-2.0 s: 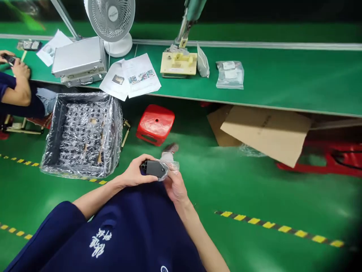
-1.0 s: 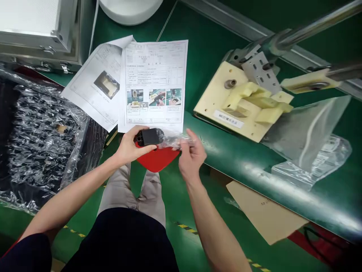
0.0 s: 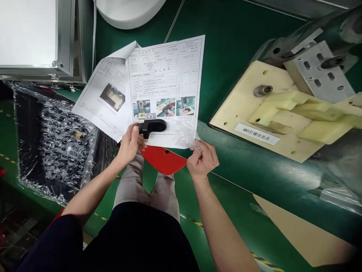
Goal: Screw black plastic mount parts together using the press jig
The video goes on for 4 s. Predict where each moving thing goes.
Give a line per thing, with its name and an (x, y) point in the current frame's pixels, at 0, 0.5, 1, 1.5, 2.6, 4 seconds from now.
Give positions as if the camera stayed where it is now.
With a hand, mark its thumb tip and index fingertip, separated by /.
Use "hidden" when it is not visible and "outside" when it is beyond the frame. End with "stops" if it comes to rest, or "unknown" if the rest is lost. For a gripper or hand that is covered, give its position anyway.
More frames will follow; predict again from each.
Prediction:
black plastic mount part: (151, 127) (153, 121) (153, 120) (156, 120) (164, 124) (165, 130)
left hand: (137, 124)/(141, 125) (153, 125)/(143, 115) (151, 127)/(143, 115) (154, 129)/(152, 107) (153, 128)/(154, 121) (152, 132)/(157, 130)

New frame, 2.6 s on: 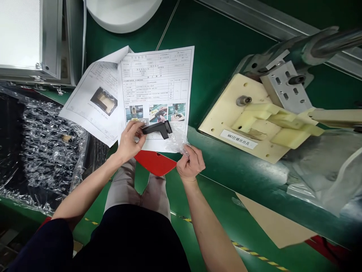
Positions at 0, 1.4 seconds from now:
left hand: (145, 133)/(146, 125) (144, 136)/(150, 135)

